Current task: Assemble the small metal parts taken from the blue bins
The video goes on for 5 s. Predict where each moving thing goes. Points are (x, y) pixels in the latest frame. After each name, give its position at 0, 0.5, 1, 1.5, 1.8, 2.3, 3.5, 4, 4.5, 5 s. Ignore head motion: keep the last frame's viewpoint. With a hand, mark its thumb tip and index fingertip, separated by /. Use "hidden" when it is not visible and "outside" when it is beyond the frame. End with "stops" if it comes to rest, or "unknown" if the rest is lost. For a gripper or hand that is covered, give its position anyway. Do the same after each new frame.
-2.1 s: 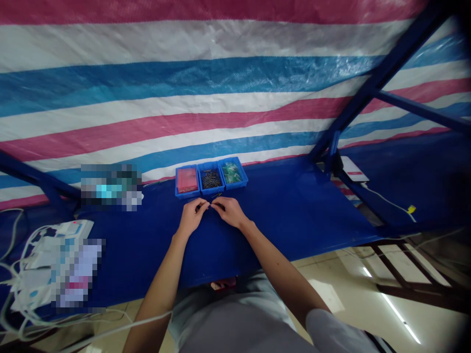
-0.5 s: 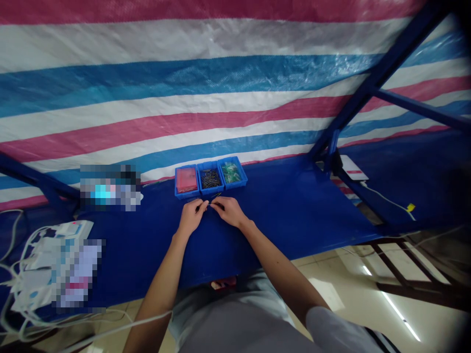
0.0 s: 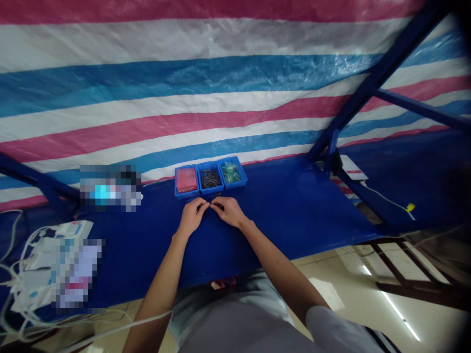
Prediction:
small thin dark metal part: (210, 204) (210, 204) (210, 204) (210, 203) (210, 203) (211, 203) (211, 202) (210, 194) (210, 201) (213, 179)
left hand: (209, 203)/(208, 209) (209, 204)/(210, 205) (209, 203)/(209, 206) (208, 203)/(208, 207) (208, 203)/(208, 207) (209, 204)/(210, 207) (208, 202)/(208, 208) (201, 198)/(201, 200) (207, 201)/(207, 204) (199, 197)/(205, 202)
right hand: (212, 206)/(210, 207) (212, 206)/(210, 207) (211, 206)/(209, 207) (212, 205)/(209, 206) (214, 206)/(209, 205) (214, 205)/(213, 207) (212, 205)/(216, 211) (222, 195)/(217, 193) (214, 201)/(212, 202) (217, 181)/(216, 180)

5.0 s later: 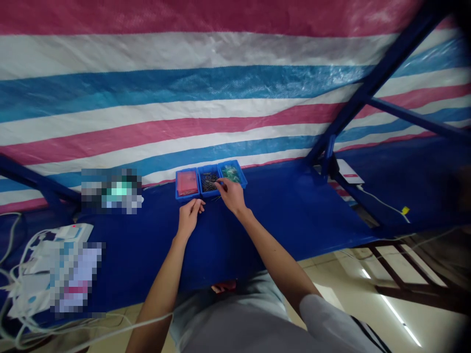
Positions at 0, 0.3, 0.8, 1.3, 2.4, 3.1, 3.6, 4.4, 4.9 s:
small thin dark metal part: hidden (218, 197) (220, 200) (220, 199) (212, 205) stops
left hand: (200, 201)/(206, 205) (201, 201)/(206, 206) (202, 202)/(207, 207) (203, 202)/(207, 207) (209, 207)/(211, 205) stops
right hand: (218, 184)/(217, 184) (220, 198)/(219, 199) (223, 200)/(220, 197) (222, 200)/(221, 200) (215, 205)/(213, 205) (212, 208)/(209, 209) (211, 208)/(209, 207) (212, 205)/(216, 212) (211, 207)/(209, 208)

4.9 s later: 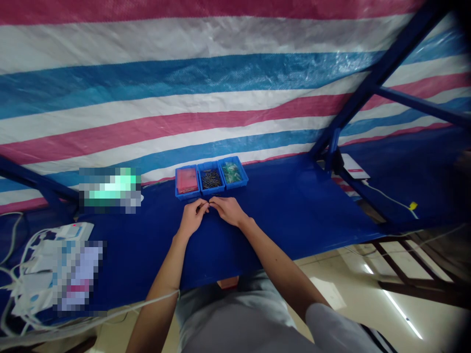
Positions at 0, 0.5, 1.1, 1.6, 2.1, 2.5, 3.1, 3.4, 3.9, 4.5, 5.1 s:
right hand: (212, 204)/(210, 205) (212, 203)/(216, 209) (211, 209)/(212, 212) (211, 211)/(214, 216) (212, 210)/(218, 216) (212, 210)/(218, 216) (212, 208)/(217, 214) (212, 204)/(215, 207) (212, 202)/(210, 204) stops

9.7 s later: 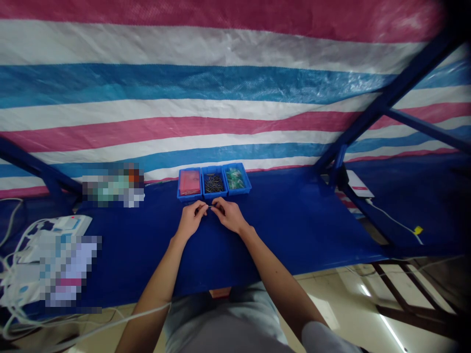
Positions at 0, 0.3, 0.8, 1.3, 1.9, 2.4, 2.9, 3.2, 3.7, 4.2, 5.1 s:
small thin dark metal part: (210, 207) (210, 207) (211, 206) (211, 206) (211, 206) (212, 206) (223, 190) hidden hidden hidden hidden
right hand: (213, 208)/(212, 206) (214, 207)/(212, 207) (215, 205)/(215, 209) (214, 207)/(211, 207) (214, 205)/(216, 211) (215, 203)/(220, 214) (226, 191)/(223, 189) (220, 195)/(218, 193) (222, 203)/(222, 201) (222, 201)/(221, 198) (220, 205)/(217, 206)

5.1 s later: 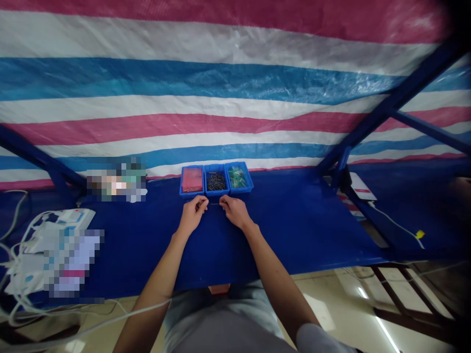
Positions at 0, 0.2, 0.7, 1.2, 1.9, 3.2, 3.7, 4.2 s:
left hand: (208, 202)/(209, 202) (210, 203)/(211, 204) (212, 206)/(213, 209) stops
right hand: (222, 203)/(219, 204) (220, 206)/(216, 206) (217, 204)/(214, 205) (213, 208)/(210, 205) (215, 206)/(212, 209) (215, 205)/(213, 208) (214, 206)/(214, 210) (213, 206)/(210, 209)

